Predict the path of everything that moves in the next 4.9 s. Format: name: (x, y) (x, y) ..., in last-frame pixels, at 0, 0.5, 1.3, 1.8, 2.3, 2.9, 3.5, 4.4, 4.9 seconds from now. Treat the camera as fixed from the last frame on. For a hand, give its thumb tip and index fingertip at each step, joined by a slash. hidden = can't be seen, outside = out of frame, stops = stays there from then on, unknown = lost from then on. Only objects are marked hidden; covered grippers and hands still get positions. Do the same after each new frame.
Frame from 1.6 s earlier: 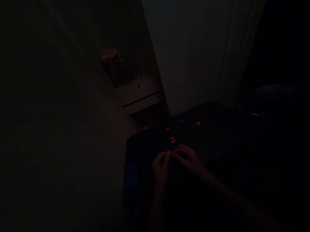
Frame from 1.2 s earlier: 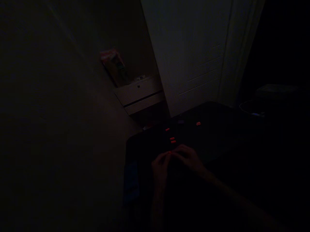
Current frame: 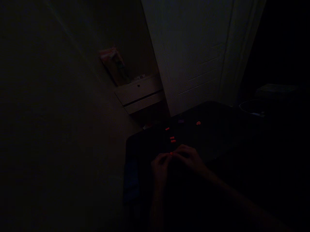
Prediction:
left hand: (172, 155)/(171, 156) (171, 154)/(170, 155) (169, 154)/(169, 153) (170, 154)/(169, 152) (170, 154)/(167, 150) (171, 155)/(169, 151) (171, 155)/(170, 154) (171, 155)/(171, 155) (172, 156)/(168, 151)

